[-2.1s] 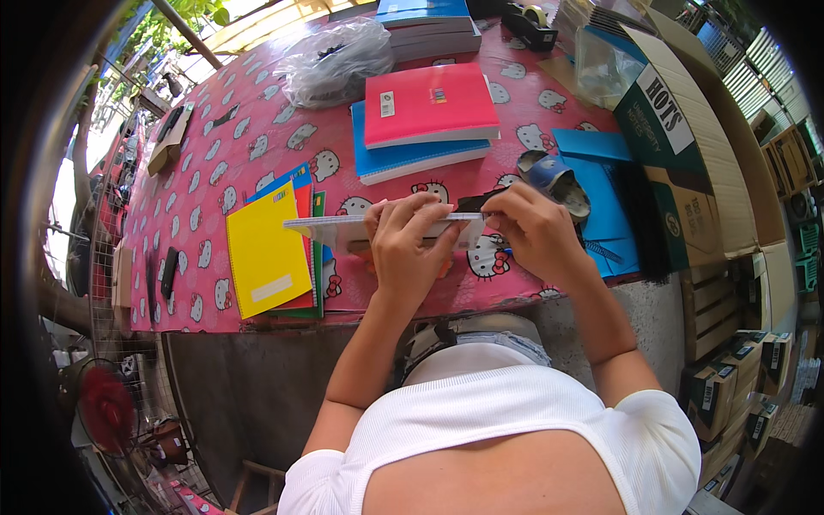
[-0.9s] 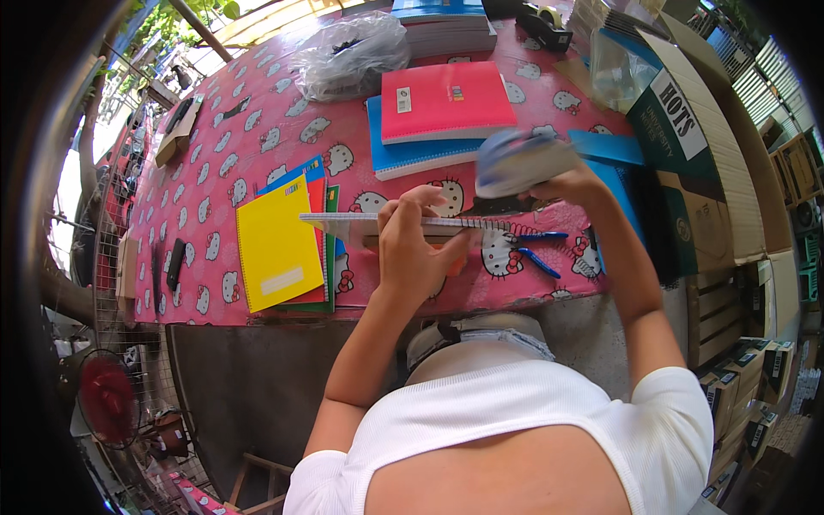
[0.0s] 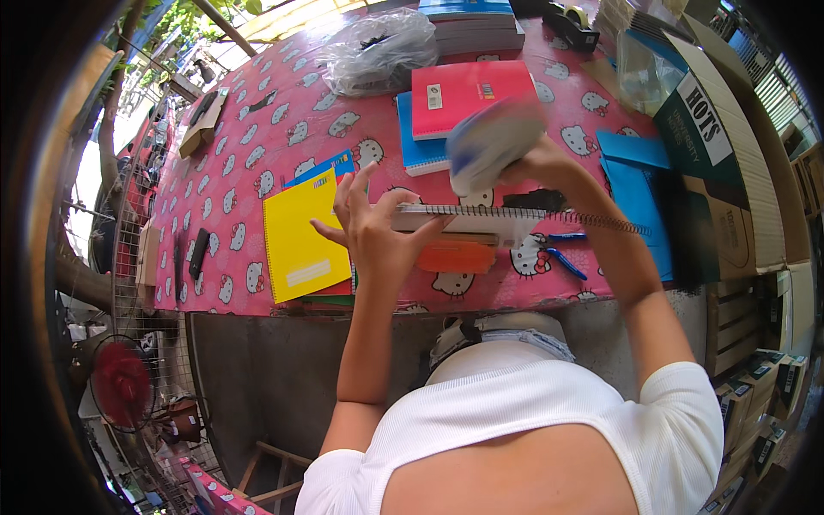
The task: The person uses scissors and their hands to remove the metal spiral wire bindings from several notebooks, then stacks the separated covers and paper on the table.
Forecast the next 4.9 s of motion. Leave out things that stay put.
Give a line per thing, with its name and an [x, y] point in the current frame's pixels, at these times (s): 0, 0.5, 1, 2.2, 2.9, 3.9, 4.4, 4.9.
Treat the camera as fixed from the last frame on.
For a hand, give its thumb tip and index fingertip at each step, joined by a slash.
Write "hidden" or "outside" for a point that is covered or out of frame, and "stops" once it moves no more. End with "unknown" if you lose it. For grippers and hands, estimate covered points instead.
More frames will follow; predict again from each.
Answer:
white notebook: [444, 221] [450, 217] [442, 214] [440, 220] [400, 194] [306, 201] [306, 237] [314, 218]
pink notebook: [471, 95] [471, 95] [471, 95] [471, 95] [471, 95] [471, 95] [475, 94] [441, 194]
blue slide sandal: [496, 145] [465, 146] [404, 171] [597, 135] [594, 164] stops
left hand: [436, 217]/[409, 202] [411, 213]/[381, 200] [369, 204]/[340, 183] [350, 197]/[341, 189] [469, 260]/[458, 244] [200, 225]/[198, 227] [323, 172]/[307, 151] [383, 195]/[385, 190]
right hand: [498, 184]/[475, 150] [468, 184]/[443, 158] [439, 190]/[412, 169] [599, 156]/[612, 138] [546, 260]/[557, 236] [553, 244]/[569, 227] [482, 126]/[476, 117] [535, 170]/[547, 127]

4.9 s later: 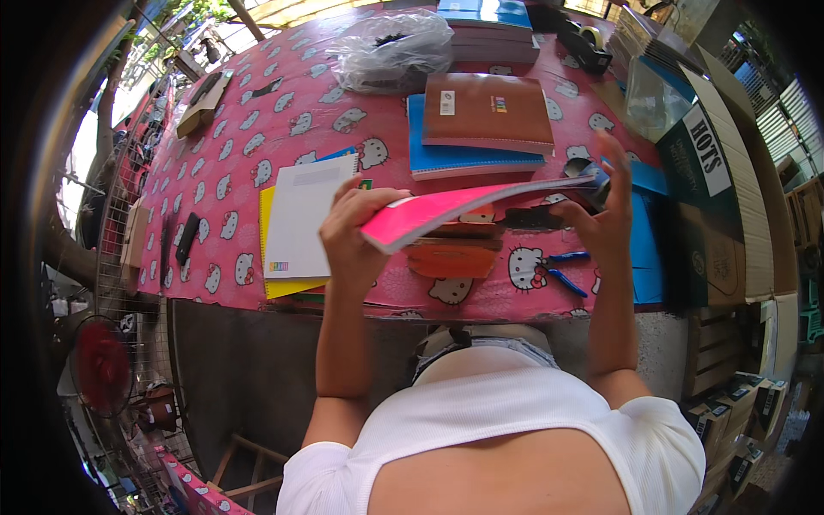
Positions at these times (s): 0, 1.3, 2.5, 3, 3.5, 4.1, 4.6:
pink notebook: [463, 209] [465, 224] [458, 224] [450, 224] [442, 224] [440, 226] [449, 223]
blue slide sandal: [587, 180] [587, 180] [587, 180] [587, 180] [595, 184] [615, 206] [521, 191]
black spiral coil: hidden hidden [552, 231] [554, 228] [577, 243] stops
left hand: [395, 201]/[399, 196] [512, 235]/[516, 217] [519, 232]/[514, 216] [511, 236]/[512, 220] [513, 244]/[517, 222] [509, 242]/[497, 229] [483, 232]/[465, 212]
right hand: [550, 191]/[568, 152] [648, 225]/[660, 218] [548, 240]/[547, 225] [543, 234]/[546, 219] [597, 203]/[614, 188] [571, 214]/[561, 183] [542, 210]/[525, 174]

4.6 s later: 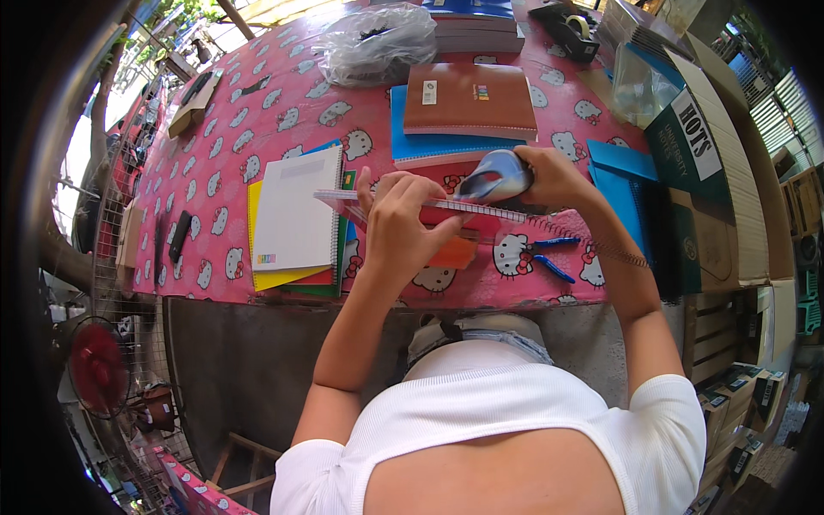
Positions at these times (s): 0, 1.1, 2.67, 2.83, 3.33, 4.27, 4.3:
pink notebook: [418, 210] [441, 212] [427, 188] [325, 151] [391, 223] [261, 185] [255, 195]
blue slide sandal: [494, 178] [405, 169] [563, 147] stops
blue-handled pliers: [550, 255] [550, 255] [550, 255] [550, 255] [515, 276] stops
left hand: [458, 220]/[439, 200] [395, 211]/[372, 191] [337, 189]/[310, 176] [240, 302]/[231, 303] [445, 275]/[433, 265] [206, 256]/[208, 268] [210, 258]/[212, 268]
right hand: [520, 198]/[502, 162] [457, 187]/[434, 153] [577, 196]/[595, 170] [565, 224]/[588, 192] [511, 290]/[519, 261] [544, 216]/[563, 189] [554, 194]/[576, 170]

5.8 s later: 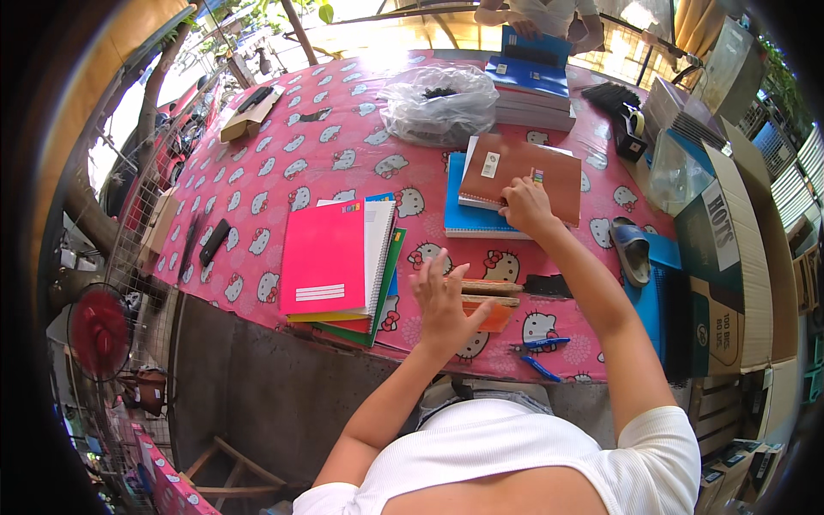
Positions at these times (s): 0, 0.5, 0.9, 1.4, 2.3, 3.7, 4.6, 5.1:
brown notebook: [523, 178] [524, 178] [525, 174] [522, 167] [499, 189] [491, 299] [517, 288] [522, 289]
left hand: [487, 303]/[466, 265] [488, 309]/[472, 273] [490, 309]/[475, 274] [478, 269]/[434, 222] [447, 196]/[437, 181] [521, 305]/[521, 288] [540, 284]/[535, 276] [546, 291]/[535, 282]
right hand: [503, 207]/[504, 198] [473, 199]/[462, 194] [475, 193]/[461, 187] [485, 178]/[470, 158] [546, 207]/[552, 184] [645, 282]/[655, 277] [581, 290]/[584, 275] [580, 286]/[582, 270]

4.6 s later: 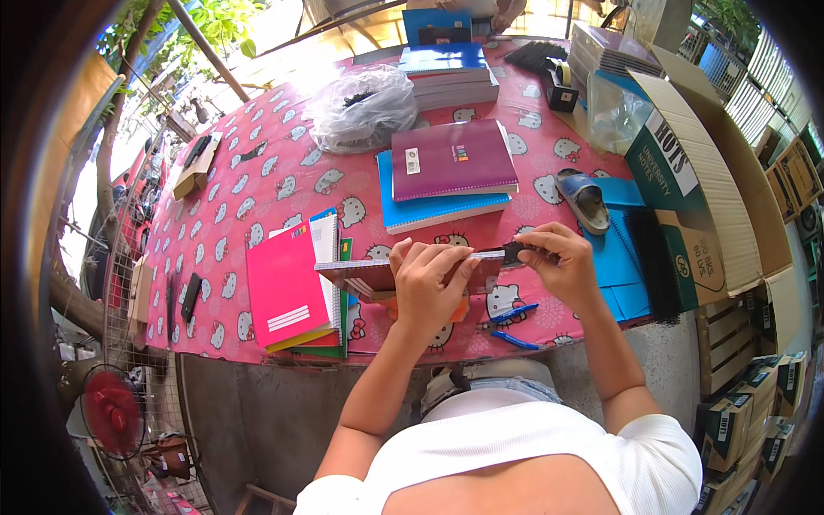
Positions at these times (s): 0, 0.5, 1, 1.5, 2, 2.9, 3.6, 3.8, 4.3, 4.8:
brown notebook: [406, 272] [404, 275] [403, 277] [402, 277] [404, 286] [408, 278] [419, 282] [434, 277] [421, 278] [412, 279]
blue slide sandal: [583, 201] [583, 201] [583, 201] [583, 201] [578, 197] [491, 238] [439, 223] [419, 231] [417, 204] [374, 234]
black spiral coil: [528, 248] [521, 245] [510, 254] [515, 261] [522, 279] stops
left hand: [475, 259]/[468, 252] [482, 264]/[469, 258] [484, 265]/[469, 258] [473, 270]/[465, 256] [469, 292]/[465, 267] [469, 281]/[451, 265] [410, 284]/[386, 270] [403, 281]/[379, 265] [367, 276]/[335, 258] [339, 274]/[327, 254]
right hand: [521, 253]/[519, 237] [522, 249]/[516, 233] [509, 261]/[505, 247] [514, 257]/[502, 238] [571, 193]/[586, 192] [518, 249]/[496, 226] [465, 247]/[444, 218] [451, 250]/[425, 224] [415, 239]/[390, 218] [396, 250]/[371, 231]

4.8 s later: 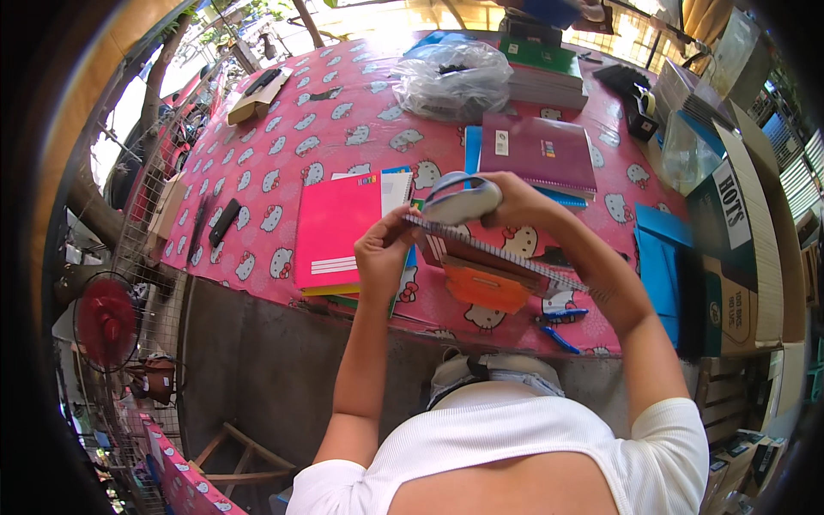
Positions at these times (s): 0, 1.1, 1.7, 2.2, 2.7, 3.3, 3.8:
brown notebook: [483, 255] [452, 255] [460, 253] [281, 253] [335, 244] stops
blue slide sandal: [461, 200] [620, 213] stops
blue-handled pliers: [558, 326] [549, 322] [514, 322] [571, 309] stops
left hand: [416, 229]/[409, 206] [501, 307]/[496, 300] [469, 284]/[467, 280] [212, 143]/[215, 146] [434, 163]/[436, 155] [468, 157]/[471, 162] [465, 165]/[465, 162]
right hand: [481, 221]/[460, 196] [543, 331]/[549, 308] [527, 320]/[512, 314] [555, 222]/[557, 204] [492, 179]/[479, 174] stops

